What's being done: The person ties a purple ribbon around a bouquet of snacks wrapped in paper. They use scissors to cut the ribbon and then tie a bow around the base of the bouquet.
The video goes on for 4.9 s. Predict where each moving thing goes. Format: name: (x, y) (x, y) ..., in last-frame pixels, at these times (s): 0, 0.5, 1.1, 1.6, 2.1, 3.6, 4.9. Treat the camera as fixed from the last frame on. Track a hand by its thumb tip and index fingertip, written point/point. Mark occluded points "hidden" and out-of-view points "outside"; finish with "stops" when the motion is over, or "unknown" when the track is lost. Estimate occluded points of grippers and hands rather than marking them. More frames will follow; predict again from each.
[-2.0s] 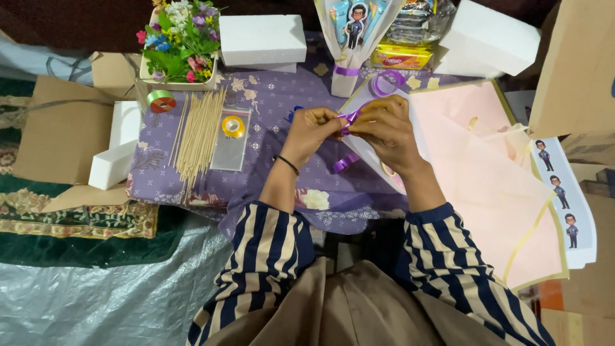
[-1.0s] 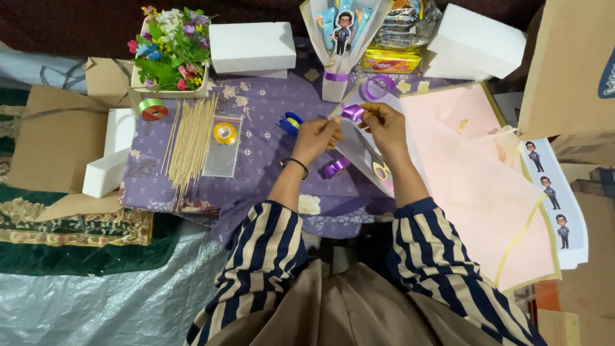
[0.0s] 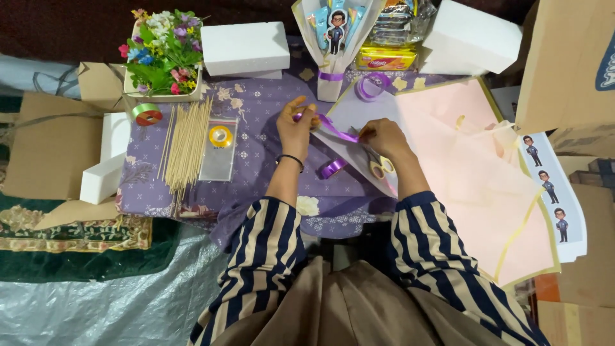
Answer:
short purple ribbon strip: (330, 127) (346, 132) stops
long purple ribbon strip: (373, 86) (372, 83) (361, 105) (352, 108) (338, 102) (335, 102) (333, 103)
cream-handled scissors: (378, 163) (378, 163) (378, 163) (378, 163) (377, 154) (363, 153) (359, 153)
left hand: (313, 108)/(304, 101) (329, 116)/(322, 101) (337, 117)/(343, 101) (350, 117)/(345, 113) (341, 114)/(333, 94) (343, 118)/(335, 83) (346, 123)/(338, 86)
right hand: (366, 142)/(360, 138) (366, 113)/(361, 106) (380, 112)/(381, 100) (359, 120)/(364, 108) (378, 167)/(376, 153) (370, 171)/(367, 153) (364, 170)/(365, 152)

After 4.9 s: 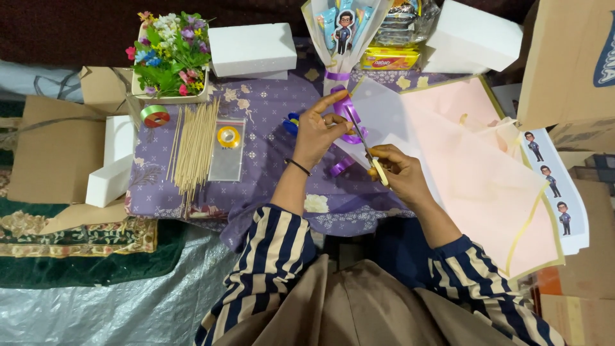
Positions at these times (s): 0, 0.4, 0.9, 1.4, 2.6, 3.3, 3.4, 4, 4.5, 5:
long purple ribbon strip: (344, 106) (343, 105) (340, 103) (341, 100) (356, 105) (342, 101) (342, 100) (357, 107) (356, 105) (339, 98)
left hand: (352, 125)/(345, 87) (346, 115)/(340, 92) (347, 116)/(340, 89) (347, 118)/(338, 87) (361, 130)/(348, 87) (347, 113)/(339, 87) (348, 115)/(338, 88) (362, 127)/(349, 91) (364, 127)/(348, 88) (341, 110)/(329, 76)

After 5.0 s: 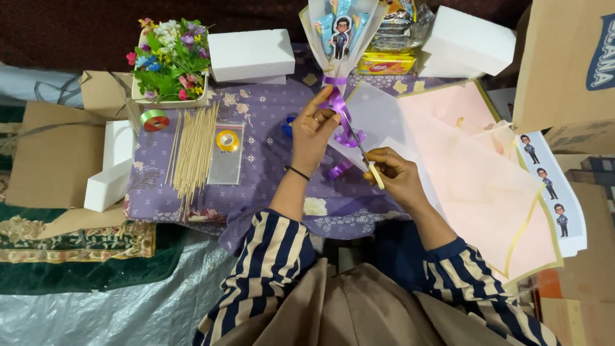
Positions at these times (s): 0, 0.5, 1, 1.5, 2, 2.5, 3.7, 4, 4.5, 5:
long purple ribbon strip: (337, 103) (344, 107) (340, 108) (315, 99) (340, 103) (355, 110) (337, 107) (336, 107) (351, 112) (352, 114)
cream-handled scissors: (365, 157) (368, 157) (366, 160) (371, 168) (371, 158) (370, 153) (363, 159) (365, 160) (368, 155) (368, 155)
left hand: (339, 115)/(327, 82) (346, 124)/(335, 93) (343, 125)/(332, 91) (320, 114)/(301, 84) (343, 122)/(332, 89) (355, 130)/(345, 95) (341, 122)/(331, 94) (340, 123)/(330, 94) (352, 135)/(344, 100) (355, 136)/(342, 99)
right hand: (365, 175)/(367, 157) (367, 175)/(369, 158) (366, 177)/(366, 161) (375, 184)/(372, 168) (376, 175)/(372, 162) (369, 166)/(368, 152) (364, 175)/(365, 160) stops

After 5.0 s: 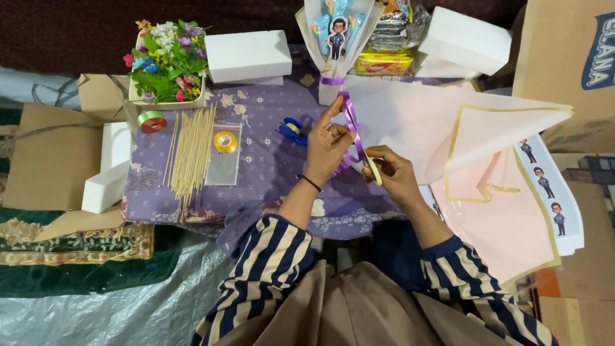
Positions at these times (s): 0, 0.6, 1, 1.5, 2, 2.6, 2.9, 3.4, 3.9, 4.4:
long purple ribbon strip: (350, 113) (332, 110) (333, 109) (342, 116) (340, 115) (345, 115) (336, 114) (340, 118) (331, 105) (346, 116)
left hand: (353, 136)/(339, 98) (331, 119)/(322, 94) (334, 124)/(326, 97) (341, 129)/(335, 95) (342, 128)/(335, 94) (351, 135)/(343, 95) (333, 119)/(323, 90) (337, 124)/(327, 92) (335, 124)/(317, 102) (346, 131)/(335, 98)

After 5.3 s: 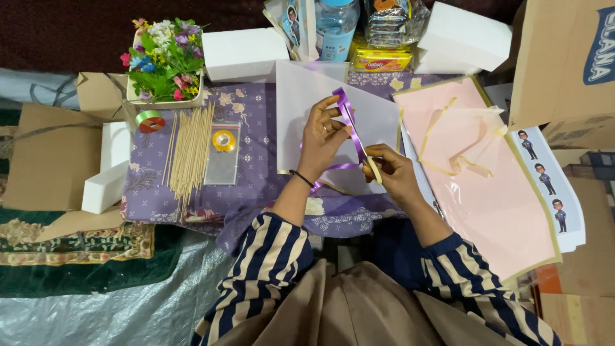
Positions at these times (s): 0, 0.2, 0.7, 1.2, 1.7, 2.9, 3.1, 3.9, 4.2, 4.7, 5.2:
long purple ribbon strip: (347, 115) (339, 117) (340, 119) (342, 118) (349, 119) (343, 149) (320, 145) (370, 144) (444, 177) (412, 178) (365, 138)
cream-handled scissors: (366, 155) (362, 157) (362, 158) (362, 157) (367, 155) (374, 142) (372, 142) (419, 126) (511, 140) (426, 156) (428, 161)
translucent gold-edged wrapping sheet: (361, 123) (361, 123) (361, 123) (361, 123) (361, 123) (361, 123) (361, 123) (397, 119) (441, 123) (446, 151) (453, 156)
left hand: (349, 129)/(337, 98) (334, 116)/(322, 100) (336, 125)/(330, 100) (341, 128)/(332, 96) (352, 135)/(338, 93) (340, 140)/(324, 108) (309, 120)/(308, 118) (375, 134)/(373, 135) (437, 185)/(438, 182) (412, 197)/(412, 191) (369, 142)/(367, 137)
right hand: (362, 168)/(365, 154) (361, 172)/(362, 158) (362, 174)/(362, 158) (362, 174)/(363, 158) (364, 170)/(366, 157) (372, 154)/(376, 144) (368, 153)/(374, 144) (409, 135)/(416, 125) (490, 149)/(517, 138) (432, 166)/(433, 152) (423, 148)/(420, 141)

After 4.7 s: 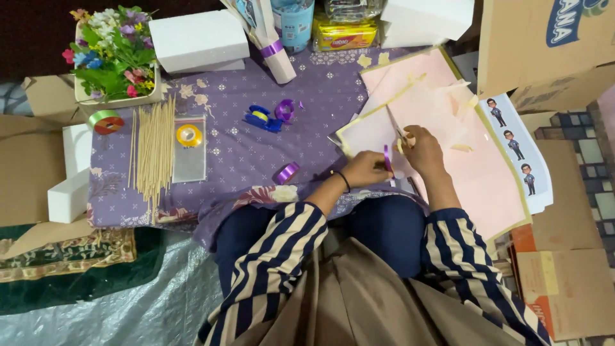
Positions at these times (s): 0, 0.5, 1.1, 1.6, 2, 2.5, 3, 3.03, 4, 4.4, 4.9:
long purple ribbon strip: (387, 160) (334, 123) (330, 103) (333, 101) (328, 110) (320, 101) (310, 98) (311, 96) (306, 94) (318, 103) (317, 102)
cream-handled scissors: (401, 136) (402, 141) (403, 141) (405, 141) (406, 141) (405, 137) (399, 117) (394, 114) (350, 124) (332, 123) (330, 118)
left hand: (388, 178)/(389, 173) (338, 126)/(335, 122) (308, 122)/(310, 116) (279, 121)/(275, 107) (329, 120)/(327, 109) (316, 114)/(321, 109) (304, 110)/(311, 100) (305, 109)/(311, 100) (299, 107)/(305, 104) (310, 114)/(314, 117) (308, 113)/(311, 119)
right hand: (406, 146)/(407, 131) (395, 127)/(392, 121) (353, 77)/(353, 82) (387, 66)/(385, 73) (328, 100)/(332, 103) (394, 130)/(404, 126) (401, 116)/(402, 104) (394, 113)/(394, 101) (340, 105)/(328, 102) (325, 110)/(322, 110) (327, 109)/(324, 104)

